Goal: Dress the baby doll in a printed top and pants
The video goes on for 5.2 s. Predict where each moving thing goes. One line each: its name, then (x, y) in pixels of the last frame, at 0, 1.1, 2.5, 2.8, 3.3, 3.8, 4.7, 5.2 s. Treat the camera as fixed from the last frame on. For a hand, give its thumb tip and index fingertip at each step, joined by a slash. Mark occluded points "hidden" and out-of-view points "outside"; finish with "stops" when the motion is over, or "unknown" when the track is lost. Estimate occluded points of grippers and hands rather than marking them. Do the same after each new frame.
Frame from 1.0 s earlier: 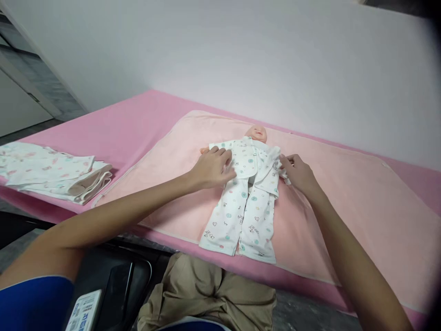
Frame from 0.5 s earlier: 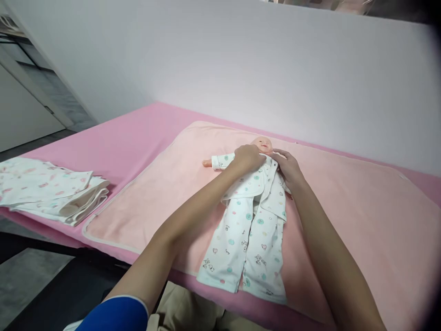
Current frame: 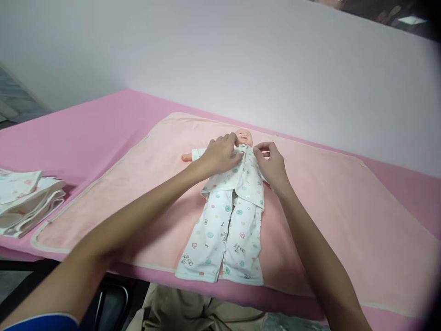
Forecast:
left hand: (242, 154)/(237, 149) (234, 183)/(227, 178) (239, 172)/(238, 173) (240, 171)/(238, 173) (240, 173)/(237, 174) (240, 174)/(234, 175) (238, 170)/(228, 172) (238, 171)/(233, 170)
right hand: (253, 148)/(256, 149) (259, 171)/(269, 178) (244, 173)/(248, 176) (244, 174)/(246, 173) (239, 174)/(244, 176) (236, 179)/(244, 175) (237, 171)/(243, 178) (240, 171)/(244, 175)

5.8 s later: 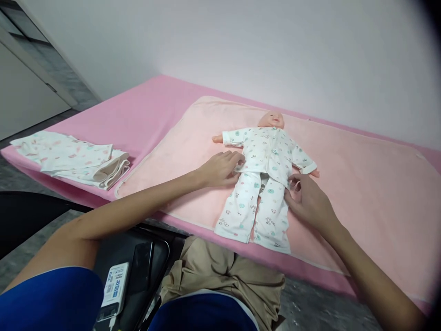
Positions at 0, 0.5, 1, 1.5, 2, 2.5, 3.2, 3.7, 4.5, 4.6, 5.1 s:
white printed baby top: (267, 153) (270, 154) (273, 157) (279, 156) (278, 156) (273, 153) (273, 159) (271, 159) stops
left hand: (241, 174)/(242, 166) (237, 171)/(235, 166) (258, 171)/(258, 163) (271, 150)/(264, 151) (275, 149)/(266, 151) (253, 167)/(255, 163) (234, 172)/(232, 166) (257, 202)/(246, 196) (232, 252)/(226, 239) (227, 256)/(216, 245) (271, 140)/(268, 139)
right hand: (286, 191)/(290, 184) (297, 193)/(301, 199) (267, 186)/(265, 175) (264, 169)/(265, 173) (265, 166)/(265, 172) (279, 174)/(282, 171) (289, 196)/(287, 191) (274, 218)/(276, 214) (286, 252)/(284, 239) (290, 256)/(290, 241) (286, 147)/(280, 137)

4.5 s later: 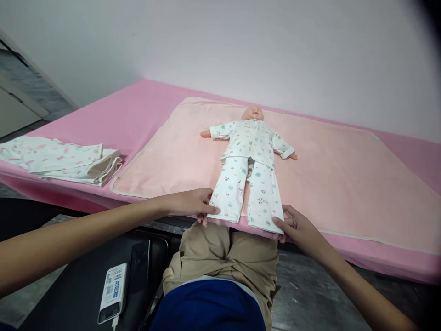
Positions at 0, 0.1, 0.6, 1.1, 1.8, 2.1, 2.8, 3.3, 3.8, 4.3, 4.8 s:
left hand: (225, 218)/(220, 213) (221, 222)/(211, 218) (252, 129)/(249, 129) (251, 132)/(251, 131) (251, 131)/(252, 131) (252, 130)/(251, 131) (257, 129)/(244, 126) (255, 128)/(246, 131) (254, 128)/(249, 131) (255, 127)/(249, 131) (250, 131)/(252, 131)
right hand: (271, 217)/(270, 211) (275, 220)/(276, 211) (264, 134)/(259, 126) (255, 130)/(258, 129) (256, 129)/(258, 130) (257, 129)/(257, 129) (255, 132)/(259, 132) (253, 128)/(257, 134) (252, 127)/(256, 134) (254, 131)/(256, 131) (253, 132)/(256, 131)

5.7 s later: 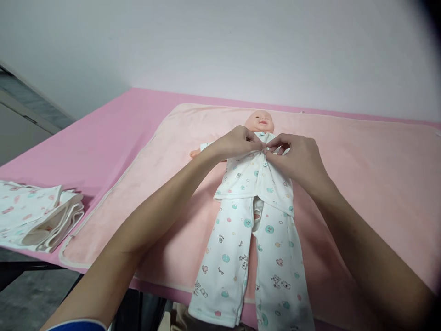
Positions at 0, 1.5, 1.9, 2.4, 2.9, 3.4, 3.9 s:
left hand: (266, 150)/(255, 155) (258, 136)/(261, 133) (263, 131)/(264, 135) (266, 132)/(262, 137) (265, 129)/(261, 125) (263, 133)/(264, 128) (262, 137)/(260, 128)
right hand: (267, 153)/(267, 152) (267, 141)/(268, 137) (264, 135)/(269, 132) (262, 138)/(268, 132) (266, 136)/(268, 132) (265, 135)/(268, 132) (265, 139)/(268, 132)

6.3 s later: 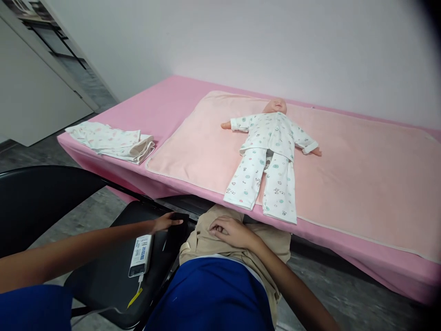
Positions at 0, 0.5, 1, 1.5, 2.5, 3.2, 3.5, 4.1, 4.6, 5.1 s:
black smartphone: hidden (210, 215) (213, 218) (214, 220) (215, 221) (215, 221) (216, 221) (220, 223) stops
right hand: (212, 233)/(210, 232) (208, 227)/(214, 209) (212, 233)/(219, 207) (220, 222)/(222, 221) (226, 212)/(226, 223) (227, 211)/(227, 223) (227, 213)/(226, 221) (227, 224)/(231, 209) (226, 230)/(235, 208) (221, 235)/(234, 208)

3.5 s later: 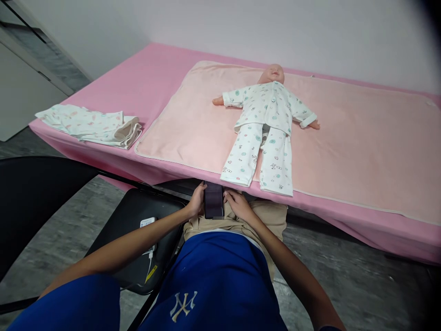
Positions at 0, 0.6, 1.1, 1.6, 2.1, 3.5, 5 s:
left hand: (209, 186)/(212, 181) (212, 189)/(216, 181) (214, 192)/(215, 183) (211, 202)/(213, 186) (212, 203)/(213, 186) (212, 198)/(213, 185) (216, 209)/(212, 187)
right hand: (225, 192)/(225, 200) (225, 202)/(228, 189) (225, 208)/(233, 188) (220, 213)/(231, 188) (225, 208)/(231, 187) stops

